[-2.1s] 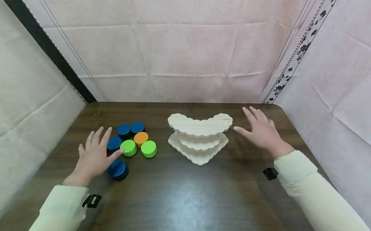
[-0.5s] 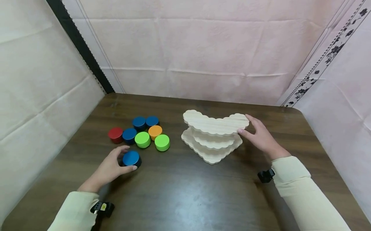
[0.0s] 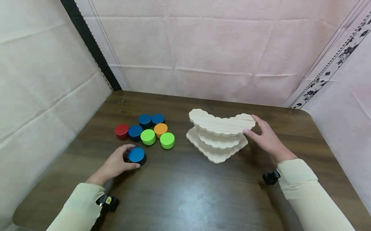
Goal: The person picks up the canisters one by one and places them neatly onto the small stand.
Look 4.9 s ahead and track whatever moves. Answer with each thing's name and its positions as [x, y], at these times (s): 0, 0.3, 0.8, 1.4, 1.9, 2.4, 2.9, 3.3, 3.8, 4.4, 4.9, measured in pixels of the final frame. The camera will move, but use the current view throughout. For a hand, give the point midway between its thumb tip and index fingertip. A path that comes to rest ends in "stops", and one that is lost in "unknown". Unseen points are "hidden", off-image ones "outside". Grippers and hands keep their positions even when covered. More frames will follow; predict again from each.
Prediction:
blue canister: [137, 157] [137, 156] [138, 155] [151, 146] [167, 134] [188, 122] [212, 116] [226, 113] [236, 114] [249, 113] [250, 116]
left hand: [136, 155] [136, 156] [137, 155] [149, 147] [166, 135] [187, 124] [211, 117] [225, 114] [235, 113] [248, 113] [249, 116]

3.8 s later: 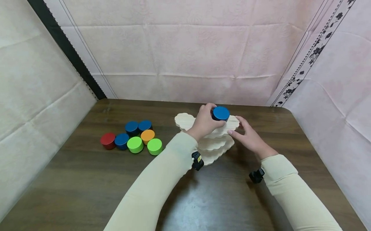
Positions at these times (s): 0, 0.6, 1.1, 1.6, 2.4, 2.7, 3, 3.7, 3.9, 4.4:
blue canister: [221, 115] [233, 114] [234, 117] stops
left hand: [219, 114] [232, 113] [233, 116] [231, 114] [201, 113] [185, 117] [164, 119] [114, 127] [106, 130] [103, 137]

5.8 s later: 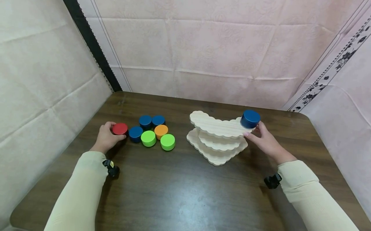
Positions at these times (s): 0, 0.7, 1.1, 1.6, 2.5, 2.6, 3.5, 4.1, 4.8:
red canister: [120, 130] [123, 119] [132, 113] [150, 108] [200, 110] [205, 111] [234, 119] [237, 120] [237, 122]
left hand: [119, 130] [122, 119] [131, 113] [149, 109] [200, 112] [205, 113] [233, 120] [236, 121] [236, 123]

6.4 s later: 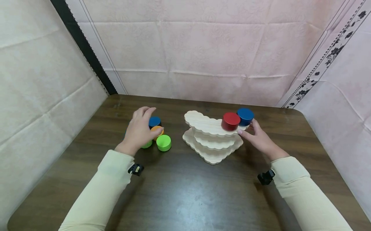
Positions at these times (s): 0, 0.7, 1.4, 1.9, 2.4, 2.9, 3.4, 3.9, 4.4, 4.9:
blue canister: [132, 136] [132, 136] [132, 136] [131, 135] [130, 135] [128, 131] [129, 123] [142, 117] [163, 118] [184, 121]
left hand: [158, 118] [131, 125] [130, 134] [131, 136] [130, 136] [127, 130] [128, 124] [141, 118] [162, 119] [183, 122]

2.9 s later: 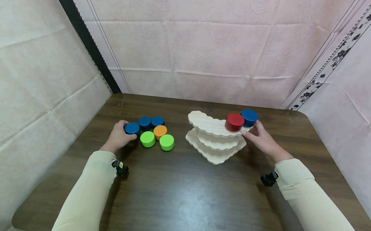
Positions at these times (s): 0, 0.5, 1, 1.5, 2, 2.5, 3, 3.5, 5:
blue canister: [132, 130] [133, 122] [146, 117] [167, 118] [188, 120] [206, 121] [215, 122] [219, 123] [219, 124]
left hand: [130, 129] [132, 122] [145, 118] [166, 118] [187, 122] [205, 122] [214, 123] [217, 124] [172, 116]

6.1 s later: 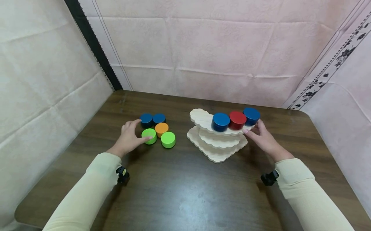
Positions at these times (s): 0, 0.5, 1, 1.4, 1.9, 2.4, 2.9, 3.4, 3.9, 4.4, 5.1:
green canister: [149, 136] [149, 136] [149, 136] [149, 135] [147, 131] [150, 125] [160, 120] [176, 117] [188, 114] [196, 114] [203, 114]
left hand: [145, 128] [147, 133] [148, 134] [149, 135] [147, 131] [150, 125] [161, 120] [177, 118] [189, 115] [196, 114] [203, 115]

